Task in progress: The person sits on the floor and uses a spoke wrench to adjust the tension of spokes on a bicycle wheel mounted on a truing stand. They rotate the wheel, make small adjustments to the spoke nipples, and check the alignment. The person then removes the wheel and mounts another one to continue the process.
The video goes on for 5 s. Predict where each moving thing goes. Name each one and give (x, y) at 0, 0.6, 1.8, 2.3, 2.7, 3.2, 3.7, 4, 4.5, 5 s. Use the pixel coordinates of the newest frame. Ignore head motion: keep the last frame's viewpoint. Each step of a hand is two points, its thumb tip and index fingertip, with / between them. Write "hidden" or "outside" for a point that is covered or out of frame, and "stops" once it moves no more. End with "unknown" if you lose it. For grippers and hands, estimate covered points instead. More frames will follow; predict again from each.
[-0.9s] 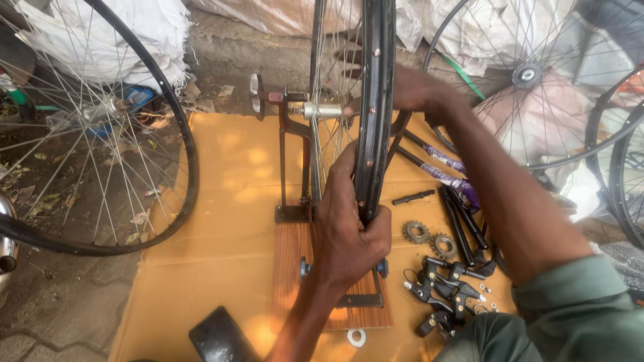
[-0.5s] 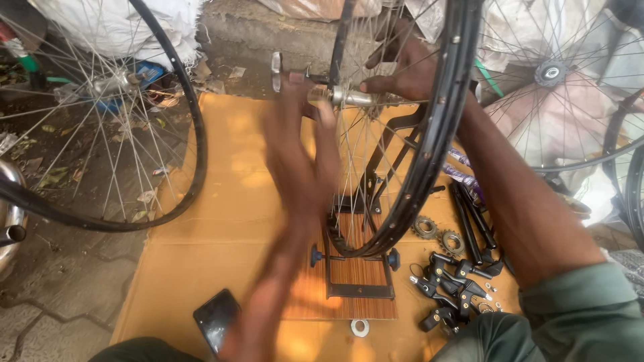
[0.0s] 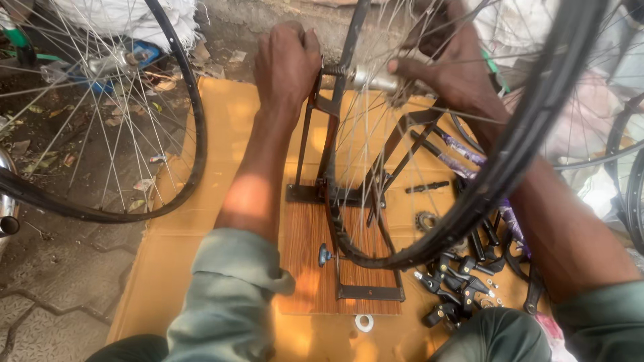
black-rimmed bicycle wheel with silver hub: (402, 85) (416, 82) (417, 83) (419, 88) (407, 88) (404, 88) (403, 87) (398, 88) (409, 89) (413, 85)
silver-edged truing stand knob: (282, 60) (285, 61) hidden hidden (287, 46) stops
black truing stand star knob: hidden (487, 91) (487, 91) hidden hidden hidden hidden (476, 93) stops
left hand: (310, 31)/(304, 55) (302, 45)/(305, 63) (356, 18)/(339, 14) (390, 34)/(390, 30) (378, 37)/(368, 59) (383, 27)/(375, 47) (382, 36)/(369, 56) (379, 37)/(367, 58) (379, 33)/(369, 48) (380, 35)/(362, 57)
right hand: (394, 66)/(427, 12) (449, 15)/(446, 30) (424, 23)/(427, 23) (399, 31)/(412, 5) (467, 43)/(471, 38) (436, 172)/(439, 164) (441, 142)/(438, 135) (502, 67)/(541, 36) (451, 137)/(461, 118) (449, 165)/(461, 160)

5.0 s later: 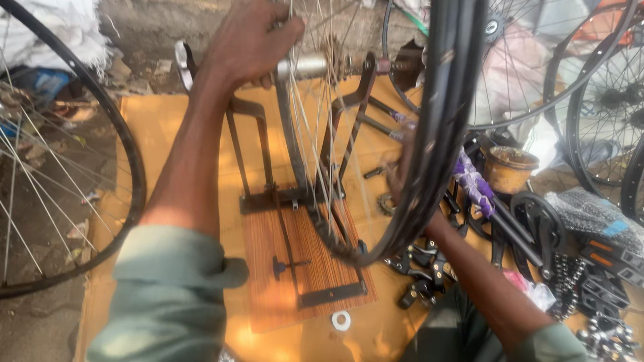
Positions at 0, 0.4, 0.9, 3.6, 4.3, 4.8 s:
black-rimmed bicycle wheel with silver hub: (342, 70) (340, 73) (319, 77) (337, 70) stops
left hand: (294, 24)/(283, 50) (288, 27)/(284, 52) (284, 24)/(278, 54) (300, 15)/(290, 22) outside (200, 21)/(210, 64)
right hand: (397, 144)/(410, 136) (397, 70)/(394, 81) (402, 91)/(410, 33) (408, 56)/(402, 68) (400, 42)/(388, 46) (395, 29)/(391, 60)

